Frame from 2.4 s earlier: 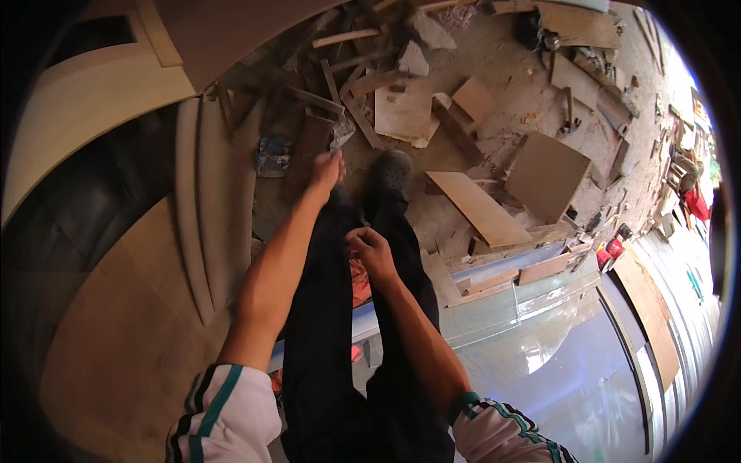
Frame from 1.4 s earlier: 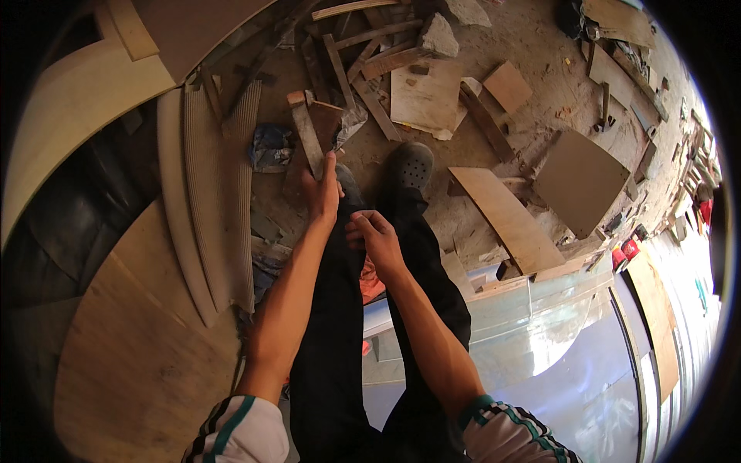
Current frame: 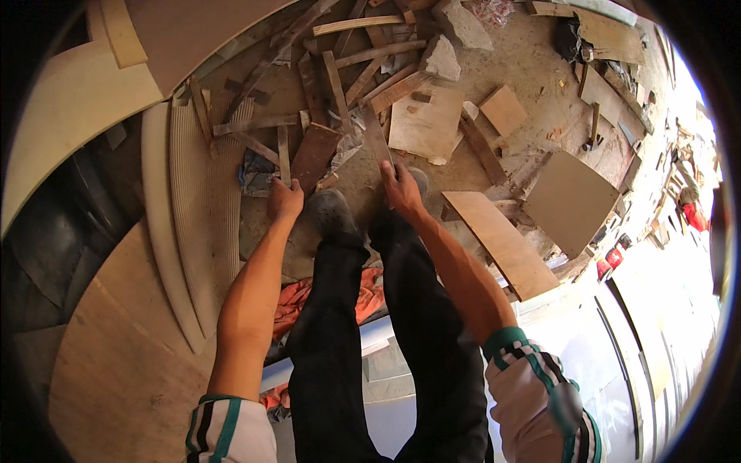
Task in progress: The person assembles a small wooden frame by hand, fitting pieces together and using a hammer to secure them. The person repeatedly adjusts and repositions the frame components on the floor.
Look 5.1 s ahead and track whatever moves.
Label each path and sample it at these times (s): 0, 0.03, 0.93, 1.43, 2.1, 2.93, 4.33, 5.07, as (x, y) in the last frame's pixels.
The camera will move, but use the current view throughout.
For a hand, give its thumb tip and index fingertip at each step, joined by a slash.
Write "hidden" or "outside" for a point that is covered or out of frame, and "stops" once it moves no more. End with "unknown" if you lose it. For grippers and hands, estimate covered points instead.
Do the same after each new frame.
grey weathered wooden slat: hidden hidden hidden (314, 77) (332, 72) (280, 120) (299, 269) outside
dark brown wooden slat: (379, 52) (379, 52) (379, 52) (379, 52) (415, 75) (412, 121) (511, 391) outside
flat wooden slat with reddish tip: (376, 141) (379, 141) (386, 127) (376, 138) (376, 138) (376, 138) hidden hidden
short pale wooden stick: (284, 156) (285, 155) (328, 134) (328, 134) (328, 134) hidden hidden hidden
long narrow brown wooden stick: (337, 90) (337, 90) (330, 97) (364, 114) (370, 150) (370, 150) hidden hidden
left hand: (294, 181)/(274, 180) (298, 180)/(278, 180) (332, 81)/(304, 69) (375, 93)/(367, 92) (324, 69)/(328, 80) (299, 141)/(283, 142) (348, 285)/(377, 202) outside/(553, 457)
right hand: (381, 170)/(388, 172) (385, 171)/(391, 174) (374, 170)/(391, 155) (417, 106)/(424, 103) (390, 124)/(394, 118) (401, 160)/(405, 157) (409, 330)/(405, 253) outside

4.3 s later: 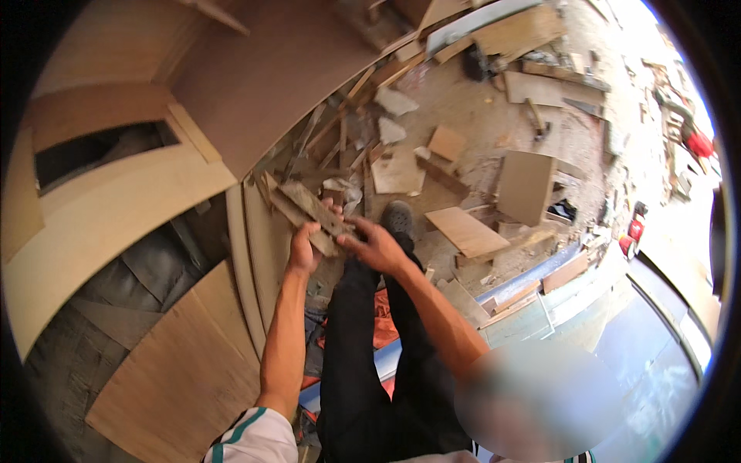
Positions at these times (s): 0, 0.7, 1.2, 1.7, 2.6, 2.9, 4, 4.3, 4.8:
grey weathered wooden slat: (299, 220) (497, 357) (563, 378) (609, 325) (642, 291) (655, 261) (575, 196) (576, 180) (563, 183)
dark brown wooden slat: (315, 208) (532, 432) (563, 417) (617, 354) (659, 297) (665, 263) (577, 174) (558, 150) (564, 154)
left hand: (315, 226)/(329, 202) (491, 372)/(475, 350) (553, 387)/(524, 373) (607, 326)/(589, 332) (636, 297)/(629, 284) (651, 273)/(638, 265) (578, 205)/(568, 209) (576, 187)/(566, 184) (570, 181)/(564, 178)
right hand: (339, 241)/(345, 220) (456, 404)/(491, 363) (515, 386)/(532, 350) (595, 338)/(580, 342) (645, 286)/(641, 282) (652, 260)/(645, 255) (574, 176)/(571, 170) (554, 147)/(552, 140) (555, 138)/(554, 130)

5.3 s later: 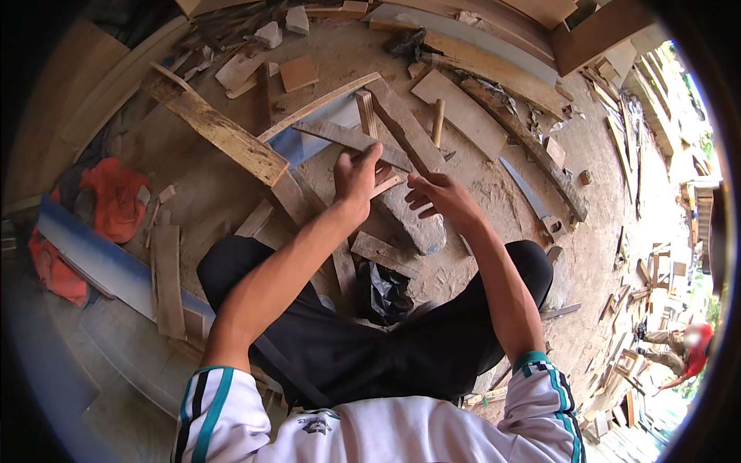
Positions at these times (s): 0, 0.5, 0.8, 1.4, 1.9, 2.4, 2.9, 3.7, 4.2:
left hand: (378, 143)/(373, 147) (380, 134)/(373, 132) (378, 132)/(375, 131) (378, 130)/(375, 131) (375, 131)/(375, 134) (376, 158)/(368, 164) (298, 149)/(287, 113) (303, 151)/(289, 117) (311, 167)/(288, 106)
right hand: (413, 174)/(410, 189) (421, 164)/(442, 178) (419, 165)/(449, 157) (410, 165)/(436, 137) (400, 157)/(404, 133) (397, 157)/(414, 126) (394, 155)/(396, 134) (385, 144)/(386, 122) (387, 127)/(391, 111)

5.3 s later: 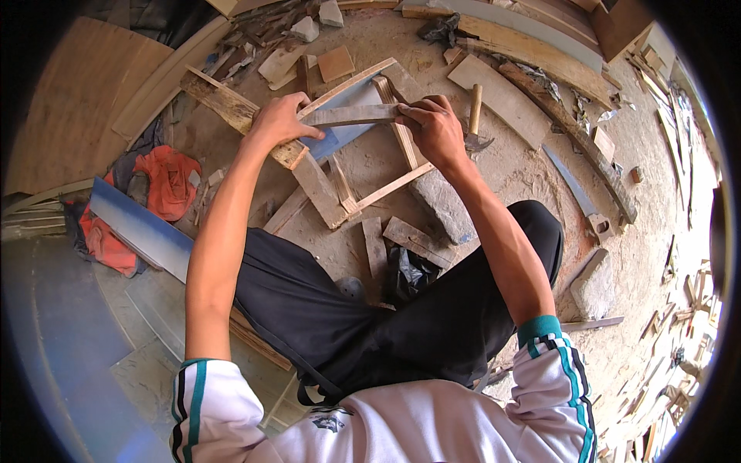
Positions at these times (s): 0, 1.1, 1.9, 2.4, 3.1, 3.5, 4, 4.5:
right hand: (400, 119)/(402, 108) (386, 120)/(379, 121) (386, 108)/(379, 110) (384, 105)/(377, 109) (404, 120)/(414, 94) (399, 121)/(418, 73) (397, 136)/(424, 88) (387, 136)/(399, 87)

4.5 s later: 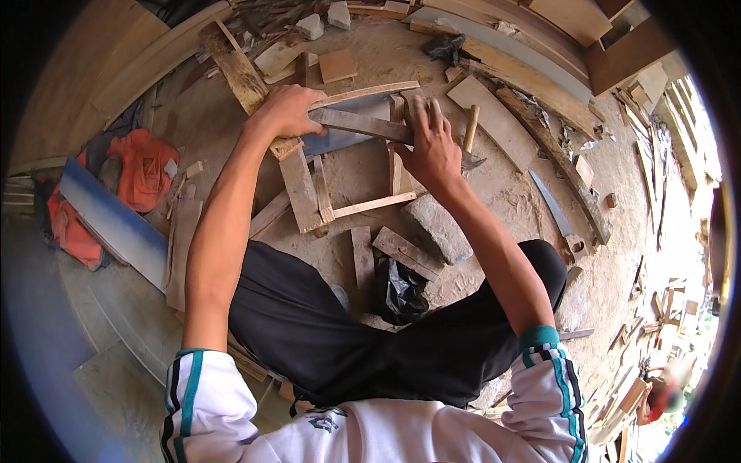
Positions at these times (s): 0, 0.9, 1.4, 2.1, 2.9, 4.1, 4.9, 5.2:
grey weathered wooden slat: (361, 124) (346, 123) (349, 124) (354, 128) (359, 128) (356, 127) (355, 122) (357, 164)
left hand: (321, 133)/(322, 108) (306, 132)/(301, 110) (312, 130)/(300, 110) (314, 129)/(300, 112) (316, 128)/(316, 99) (313, 130)/(303, 102) (245, 118)/(230, 120) (264, 147)/(266, 153)
right hand: (396, 144)/(417, 97) (378, 140)/(402, 108) (380, 141)/(400, 103) (398, 149)/(438, 108) (404, 150)/(438, 108) (390, 147)/(395, 125) (395, 143)/(402, 119) (405, 160)/(403, 134)

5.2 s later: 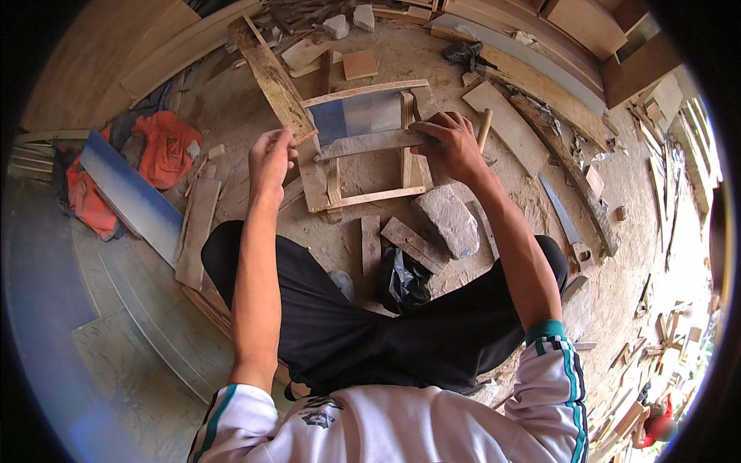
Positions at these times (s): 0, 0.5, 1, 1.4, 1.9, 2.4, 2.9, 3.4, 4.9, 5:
grey weathered wooden slat: (370, 142) (368, 139) (490, 129) (514, 239) (506, 237) (502, 230) stops
left hand: (287, 126)/(289, 133) (333, 147)/(318, 147) (418, 150)/(405, 143) (454, 127)/(439, 101) (431, 134)/(434, 104) (431, 136)/(440, 111) (417, 194)/(401, 157) (614, 440)/(602, 375) unknown
right hand: (417, 149)/(416, 125) (412, 150)/(410, 125) (521, 167)/(529, 153) (519, 262)/(521, 265) (502, 245)/(513, 244) (481, 240)/(486, 234) (453, 343)/(460, 335) (608, 437)/(588, 445) unknown

